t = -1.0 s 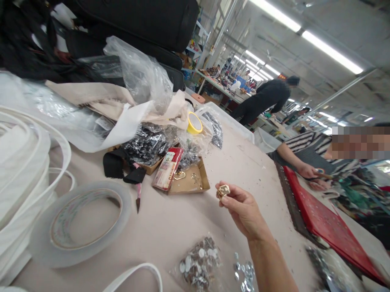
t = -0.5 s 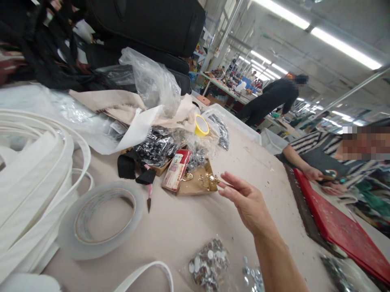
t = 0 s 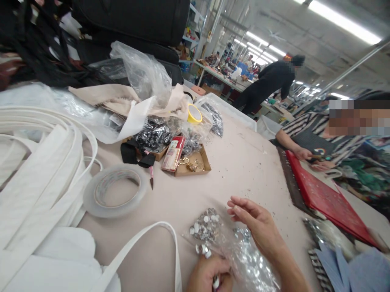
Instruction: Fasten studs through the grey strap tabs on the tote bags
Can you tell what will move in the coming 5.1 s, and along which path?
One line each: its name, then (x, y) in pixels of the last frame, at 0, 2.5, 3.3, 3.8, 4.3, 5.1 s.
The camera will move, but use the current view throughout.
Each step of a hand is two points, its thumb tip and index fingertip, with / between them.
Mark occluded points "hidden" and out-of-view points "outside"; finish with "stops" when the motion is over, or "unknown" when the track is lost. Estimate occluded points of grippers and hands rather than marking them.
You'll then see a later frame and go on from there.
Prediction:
clear plastic bag of silver studs: (213, 233) (195, 159) stops

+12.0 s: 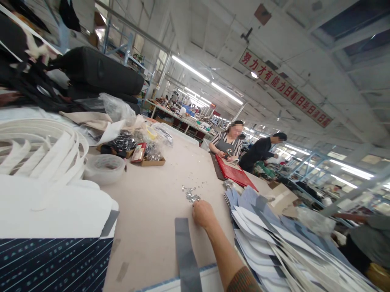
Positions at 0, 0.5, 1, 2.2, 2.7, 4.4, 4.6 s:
cream-handled setting tool: hidden hidden hidden (233, 288) (233, 288) (253, 262) (214, 288)
small metal washer: hidden (195, 200) (188, 220) outside outside hidden hidden
right hand: (191, 211)/(194, 207) (191, 208)/(194, 204) (189, 215)/(187, 219) outside outside (251, 239)/(244, 232) (230, 239)/(221, 249)

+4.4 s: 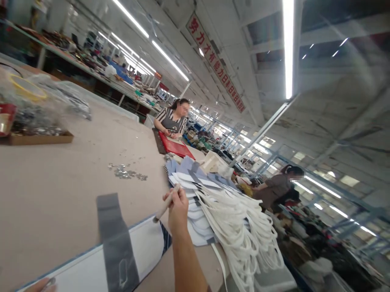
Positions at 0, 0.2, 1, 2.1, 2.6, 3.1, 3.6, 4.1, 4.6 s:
cream-handled setting tool: (167, 204) (123, 230) (73, 261) (33, 276) outside hidden outside hidden outside
small metal washer: hidden hidden (51, 290) (48, 291) outside outside outside outside hidden
right hand: (176, 193)/(172, 189) (154, 196)/(146, 207) (126, 209)/(123, 219) (114, 211)/(103, 228) (8, 286)/outside outside (20, 280)/(33, 290) outside (34, 241)/(34, 263)

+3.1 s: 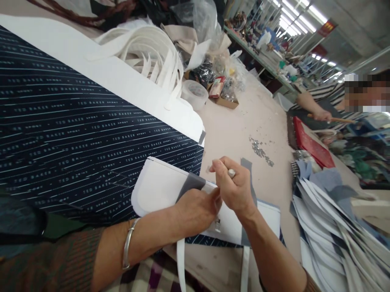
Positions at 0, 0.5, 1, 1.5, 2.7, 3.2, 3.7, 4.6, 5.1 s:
navy striped tote panel with white top and handle: (207, 207) (206, 209) (203, 208) (205, 206) (252, 164) (354, 194) (317, 177) stops
cream-handled setting tool: (227, 178) (238, 191) (253, 189) (246, 189) hidden hidden hidden hidden (328, 271)
right hand: (217, 162)/(213, 174) (228, 179)/(228, 188) (261, 169)/(251, 186) (266, 170)/(257, 182) outside outside outside (187, 210)/(184, 206) (172, 200)/(174, 196)

